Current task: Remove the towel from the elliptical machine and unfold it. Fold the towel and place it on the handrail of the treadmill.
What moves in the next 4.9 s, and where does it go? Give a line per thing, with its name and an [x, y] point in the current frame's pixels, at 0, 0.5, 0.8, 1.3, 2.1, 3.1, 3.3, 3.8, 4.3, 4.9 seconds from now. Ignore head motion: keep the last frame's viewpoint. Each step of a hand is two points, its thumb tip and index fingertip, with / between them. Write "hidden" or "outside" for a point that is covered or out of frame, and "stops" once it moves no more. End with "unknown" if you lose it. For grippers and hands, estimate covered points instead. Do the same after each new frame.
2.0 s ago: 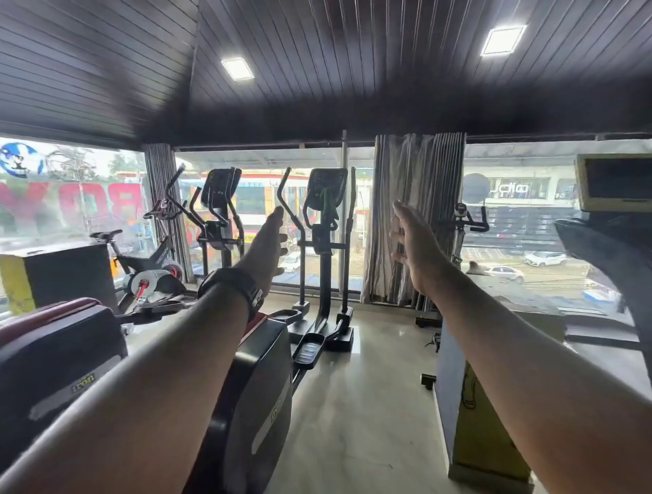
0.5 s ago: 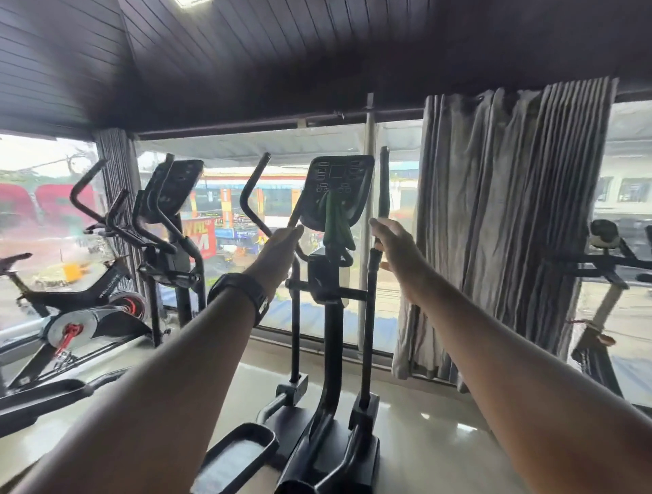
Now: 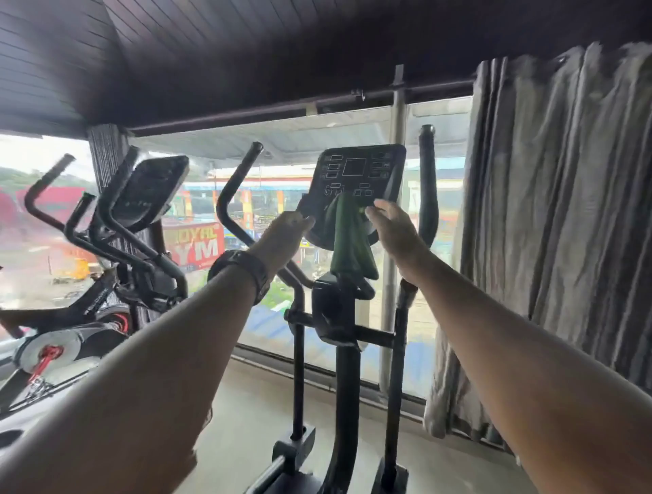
green and dark gray towel: [351, 240] [351, 240] [348, 245] [343, 239] [548, 324] hidden hidden hidden hidden hidden
left hand: [310, 217]/[311, 220] [326, 206]/[329, 203] [323, 215]/[318, 219] [328, 184]/[326, 191] [515, 193]/[508, 199] unknown
right hand: [367, 207]/[373, 200] [346, 191]/[350, 184] [341, 194]/[338, 194] [359, 206]/[353, 199] [619, 243]/outside unknown

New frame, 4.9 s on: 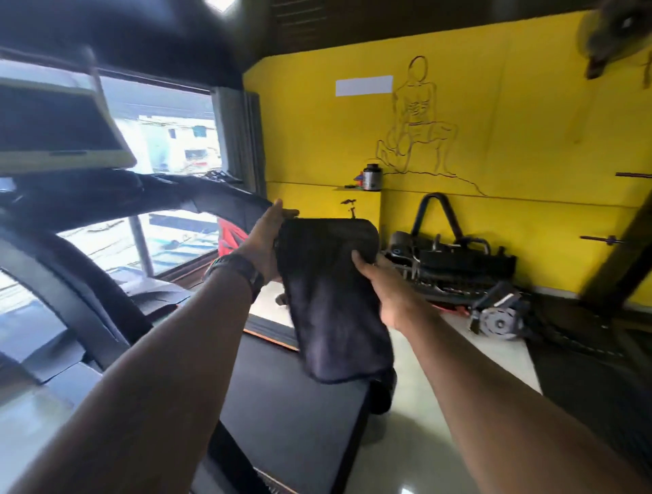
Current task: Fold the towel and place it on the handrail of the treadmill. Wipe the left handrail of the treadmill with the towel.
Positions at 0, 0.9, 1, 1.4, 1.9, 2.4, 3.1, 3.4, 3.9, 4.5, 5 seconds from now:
green and dark gray towel: [333, 297] [280, 224] [279, 226] [224, 215] [149, 155] [112, 153] [65, 187] [52, 230] [57, 269] [77, 279] [79, 284]
left hand: [287, 206]/[305, 225] [258, 211]/[260, 197] [261, 228]/[260, 207] [204, 215]/[201, 198] [113, 145]/[110, 139] [92, 138]/[70, 138] [65, 187]/[61, 189] [75, 247]/[32, 256] [110, 284]/[67, 306] [110, 290]/[79, 311] [109, 289]/[76, 312]
right hand: [350, 252]/[345, 252] [283, 207]/[280, 194] [276, 207]/[277, 187] [232, 209]/[226, 196] [161, 151]/[161, 141] [121, 147]/[116, 144] [77, 194]/[49, 179] [76, 232]/[52, 231] [91, 272]/[58, 278] [100, 280]/[77, 290] [90, 285]/[71, 296]

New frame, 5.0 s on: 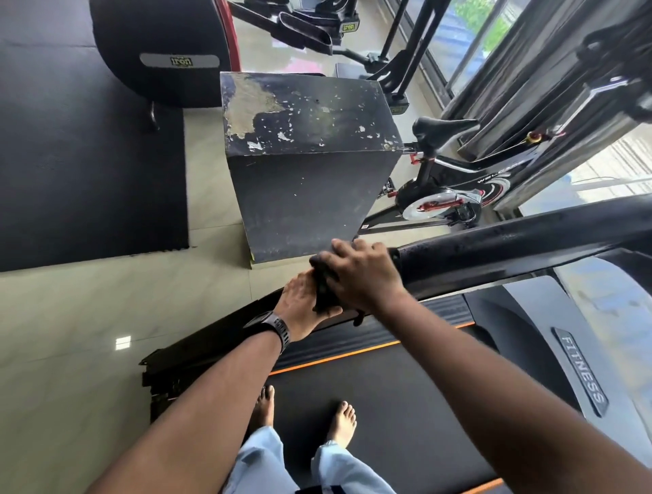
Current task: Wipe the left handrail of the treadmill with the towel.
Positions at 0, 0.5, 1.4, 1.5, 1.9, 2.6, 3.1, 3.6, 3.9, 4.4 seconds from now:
green and dark gray towel: [348, 274] [368, 254] [370, 254] [380, 262] [388, 257] [365, 270] [388, 255] [408, 250] [385, 262] [400, 252]
left hand: [341, 307]/[319, 266] [339, 308]/[320, 264] [344, 303]/[322, 265] [345, 301]/[321, 265] [339, 296]/[319, 265] [340, 296]/[318, 267] [343, 292]/[328, 265] [344, 301]/[335, 263] [351, 301]/[339, 262] [354, 298]/[342, 261]
right hand: [331, 281]/[334, 264] [341, 261]/[346, 245] [357, 269]/[357, 245] [358, 286]/[359, 254] [368, 281]/[366, 249] [352, 282]/[343, 259] [373, 270]/[368, 243] [387, 269]/[384, 241] [368, 272]/[358, 254] [381, 263]/[376, 241]

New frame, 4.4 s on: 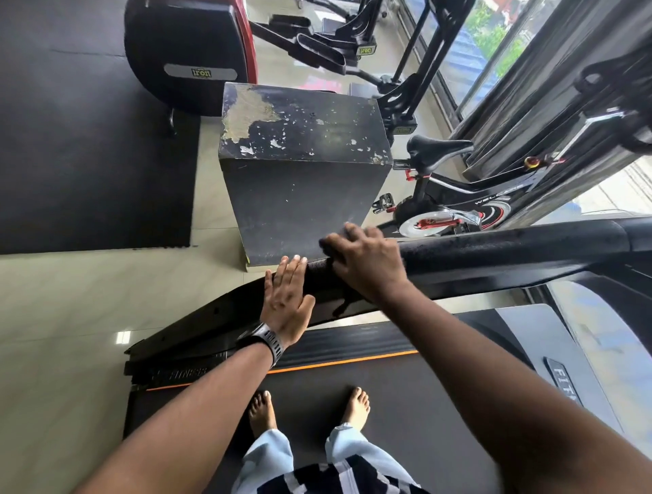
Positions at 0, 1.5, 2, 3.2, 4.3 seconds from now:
green and dark gray towel: [357, 254] [382, 258] [380, 260] [412, 247] [396, 252]
left hand: [308, 294]/[303, 259] [321, 286]/[314, 257] [331, 286]/[321, 256] [349, 290]/[334, 254] [357, 285]/[344, 254]
right hand: [336, 263]/[335, 242] [360, 281]/[357, 254] [361, 281]/[357, 257] [390, 260]/[391, 234] [365, 268]/[363, 245]

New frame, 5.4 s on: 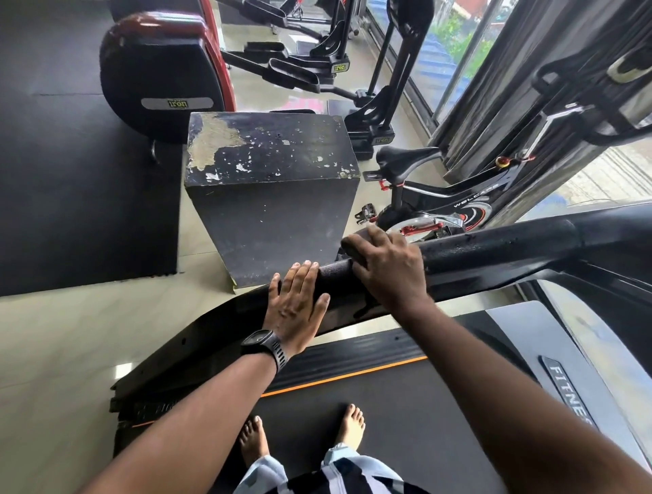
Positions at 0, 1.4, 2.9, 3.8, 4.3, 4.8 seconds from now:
green and dark gray towel: [375, 253] [397, 254] [377, 258] [399, 250] [415, 244] [430, 240]
left hand: [323, 293]/[314, 266] [338, 287]/[325, 263] [349, 280]/[338, 260] [363, 278]/[350, 259] [365, 280]/[353, 257] [373, 278]/[360, 256]
right hand: [354, 264]/[352, 239] [376, 279]/[372, 250] [358, 269]/[350, 249] [376, 261]/[369, 242] [390, 253]/[384, 232] [405, 249]/[401, 226]

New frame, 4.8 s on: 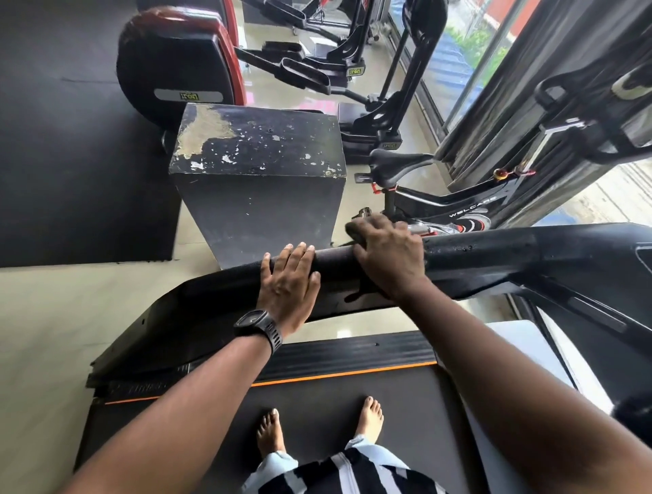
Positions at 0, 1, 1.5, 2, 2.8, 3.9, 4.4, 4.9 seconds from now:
green and dark gray towel: [380, 239] [393, 243] [393, 247] [398, 249] [416, 234] [410, 252] [411, 247] [414, 244]
left hand: [316, 272]/[311, 250] [332, 269]/[323, 249] [342, 268]/[331, 248] [346, 269]/[335, 248] [351, 264]/[341, 247] [365, 265]/[357, 245] [375, 265]/[367, 244] [385, 264]/[373, 242]
right hand: [353, 246]/[354, 223] [369, 261]/[367, 233] [368, 270]/[367, 239] [374, 275]/[372, 248] [390, 242]/[391, 220] [384, 279]/[384, 247] [388, 270]/[381, 242] [393, 258]/[383, 235]

